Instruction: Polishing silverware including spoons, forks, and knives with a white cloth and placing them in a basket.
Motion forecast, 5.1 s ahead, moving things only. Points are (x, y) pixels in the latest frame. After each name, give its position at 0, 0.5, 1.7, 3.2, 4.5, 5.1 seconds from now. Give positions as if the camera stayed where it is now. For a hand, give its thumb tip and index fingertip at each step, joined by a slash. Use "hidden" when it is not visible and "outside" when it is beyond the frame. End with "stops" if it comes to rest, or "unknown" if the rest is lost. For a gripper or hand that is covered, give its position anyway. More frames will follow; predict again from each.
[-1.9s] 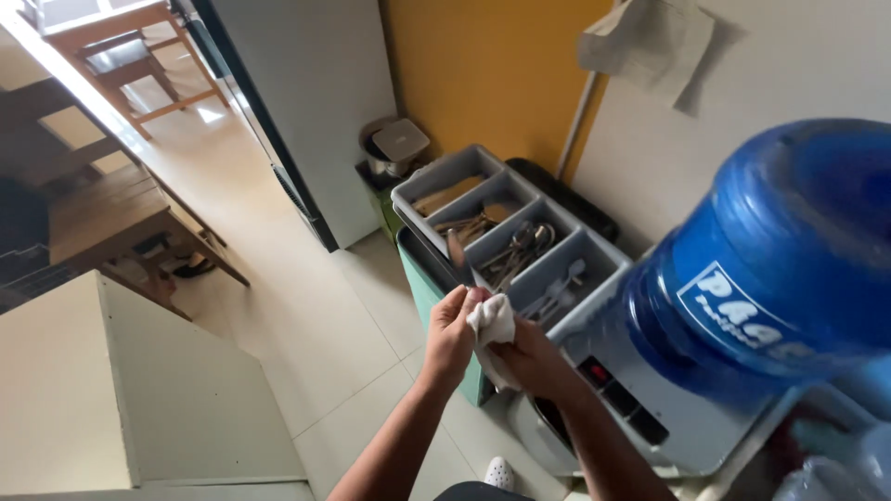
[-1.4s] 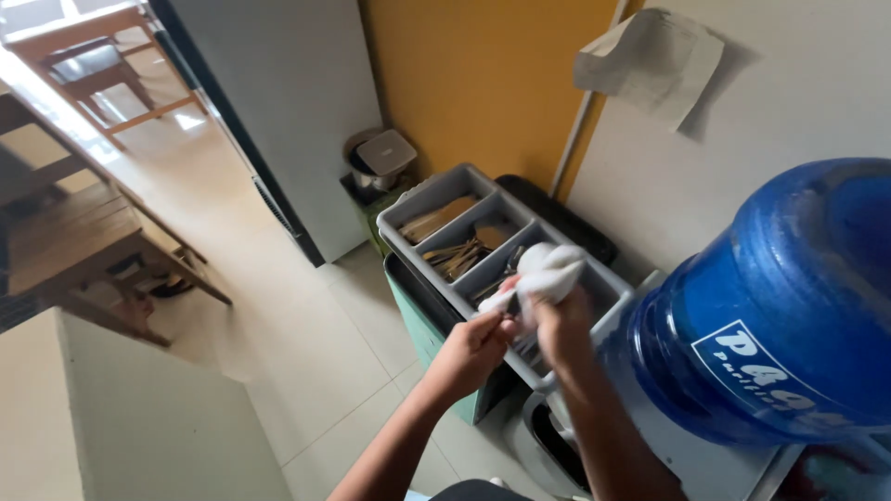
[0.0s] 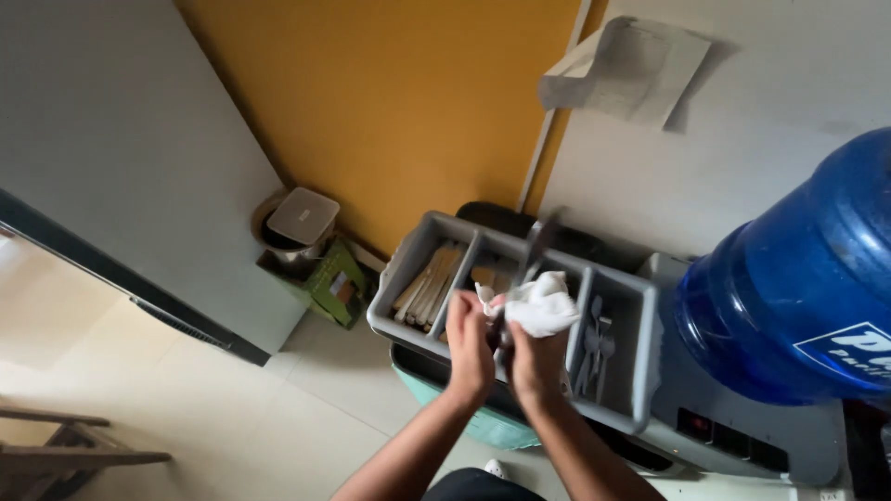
white cloth: (540, 305) (536, 295) (508, 319) outside outside outside
metal cake server: (526, 264) (512, 235) (472, 273) hidden hidden hidden
left hand: (479, 307)/(483, 314) (515, 278)/(527, 273) (446, 288)/(456, 267) outside outside outside
right hand: (519, 317)/(528, 293) (516, 302)/(517, 289) (493, 321)/(505, 309) outside outside outside

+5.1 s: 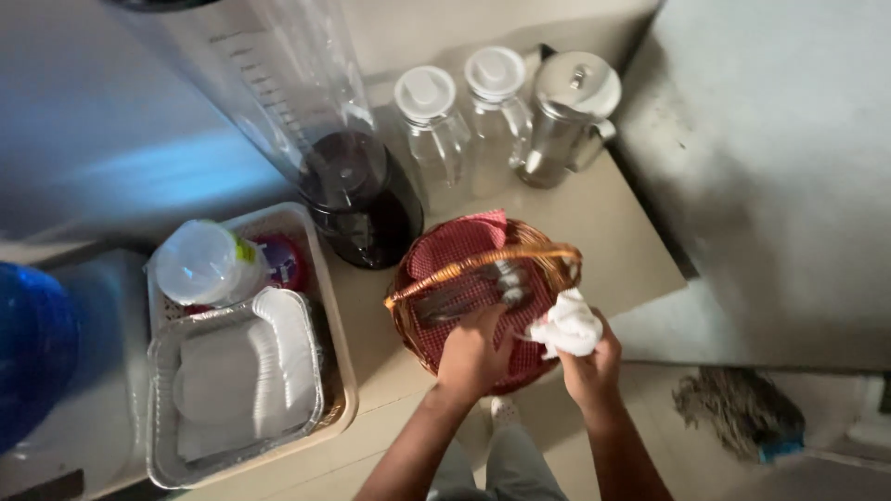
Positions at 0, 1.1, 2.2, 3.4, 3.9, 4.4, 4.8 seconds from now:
white cloth: (568, 327) (549, 300) (281, 438) outside outside outside outside
large metal spoon: (480, 292) (464, 341) outside outside outside outside outside
left hand: (509, 331)/(501, 306) (462, 372)/(458, 355) outside outside outside outside outside
right hand: (553, 334)/(558, 318) (562, 328)/(549, 278) (253, 466)/(254, 447) outside outside outside outside

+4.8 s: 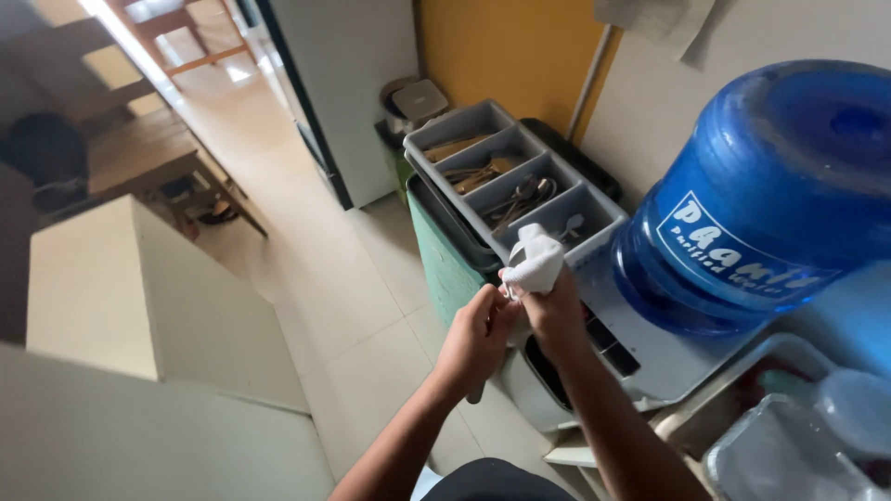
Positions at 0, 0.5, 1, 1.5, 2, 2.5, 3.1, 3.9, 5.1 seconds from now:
white cloth: (533, 262) (487, 249) (511, 234) (489, 192) (514, 183) (549, 114) (566, 121) (604, 179) (574, 222)
large metal spoon: (503, 296) (446, 279) (458, 244) (506, 157) (506, 126) (516, 120) (510, 118) (533, 156) (541, 171)
left hand: (514, 304)/(506, 312) (441, 292)/(437, 299) (419, 263)/(428, 268) (438, 181)/(452, 175) (507, 128)/(515, 146) (518, 127)/(518, 142) (506, 123)/(495, 141) (526, 154)/(518, 165) (538, 197)/(555, 194)
right hand: (519, 280)/(514, 264) (471, 258)/(467, 248) (484, 229)/(493, 219) (463, 195)/(460, 194) (495, 193)/(493, 189) (534, 119)/(547, 107) (546, 118)/(552, 113) (589, 173)/(602, 171) (559, 216)/(575, 216)

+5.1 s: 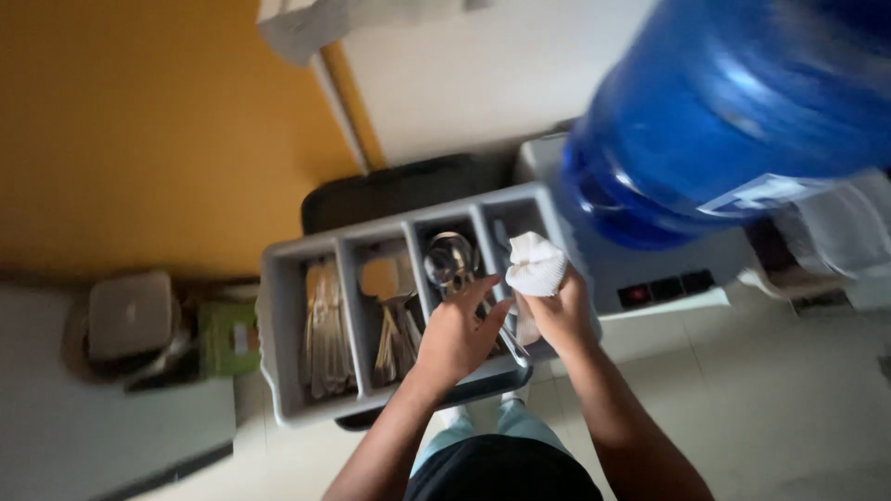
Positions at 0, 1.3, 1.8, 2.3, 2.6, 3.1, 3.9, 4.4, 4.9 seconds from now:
white cloth: (535, 267) outside outside outside outside outside outside outside outside
left hand: (508, 309)/(497, 276) outside outside outside outside outside outside outside outside
right hand: (516, 280)/(524, 260) outside outside outside outside outside outside outside outside

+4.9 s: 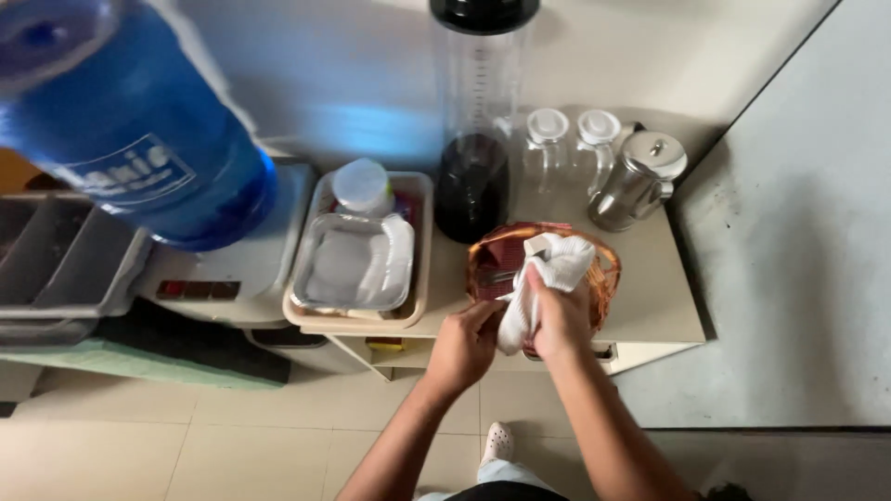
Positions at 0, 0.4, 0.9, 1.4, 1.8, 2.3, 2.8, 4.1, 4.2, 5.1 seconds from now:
white cloth: (550, 271) (428, 302) (295, 357) (227, 339) (190, 297) (145, 282) (5, 356) outside outside outside
large metal spoon: (510, 295) (405, 323) (301, 383) (238, 370) (202, 329) (159, 322) (56, 384) outside outside outside
left hand: (496, 322)/(507, 301) (402, 348)/(411, 349) (299, 408)/(312, 417) (228, 409)/(249, 415) (184, 363)/(207, 376) (133, 350)/(157, 361) (39, 399)/(72, 394) outside/(7, 353) outside/(6, 336) outside
right hand: (531, 268)/(539, 251) (409, 309)/(413, 292) (278, 373)/(286, 350) (207, 345)/(216, 335) (175, 312)/(178, 297) (135, 306)/(137, 282) outside outside outside outside

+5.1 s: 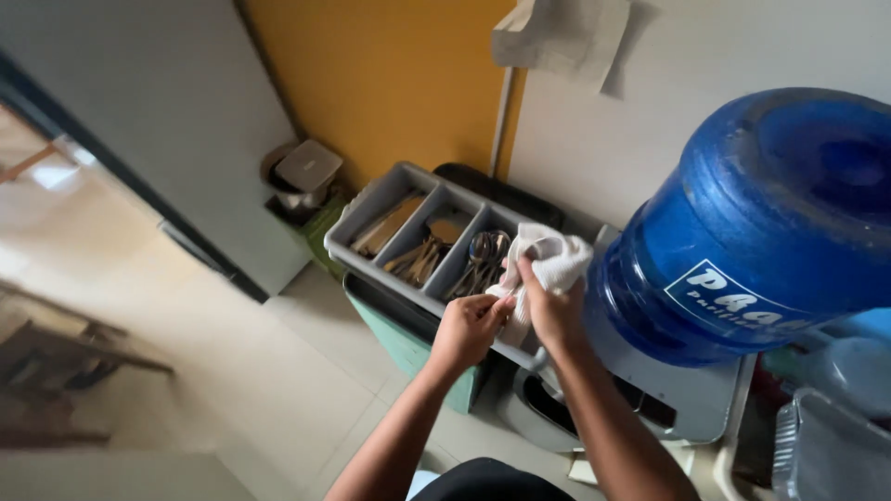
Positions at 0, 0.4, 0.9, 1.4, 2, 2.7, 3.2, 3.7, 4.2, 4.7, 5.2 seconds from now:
white cloth: (548, 263) (500, 245) (507, 268) (517, 279) (532, 281) (545, 248) (535, 227) (513, 249) (515, 251) (561, 298) outside
large metal spoon: (515, 288) (470, 267) (468, 282) (483, 279) (528, 233) (512, 259) (489, 194) (486, 230) (479, 229) hidden hidden
left hand: (512, 301)/(505, 318) (470, 273)/(463, 287) (462, 290)/(461, 297) (480, 289)/(483, 296) (519, 254)/(534, 251) (526, 258)/(531, 270) (477, 215)/(487, 205) (476, 247)/(487, 237) (482, 257)/(491, 237) (513, 301)/(545, 246) (627, 498)/(694, 445)
right hand: (523, 261)/(524, 247) (476, 257)/(498, 230) (498, 267)/(513, 250) (511, 267)/(527, 257) (517, 283)/(523, 268) (530, 248)/(537, 234) (523, 227)/(546, 210) (504, 249)/(519, 236) (504, 253)/(519, 241) (546, 304)/(590, 280) outside

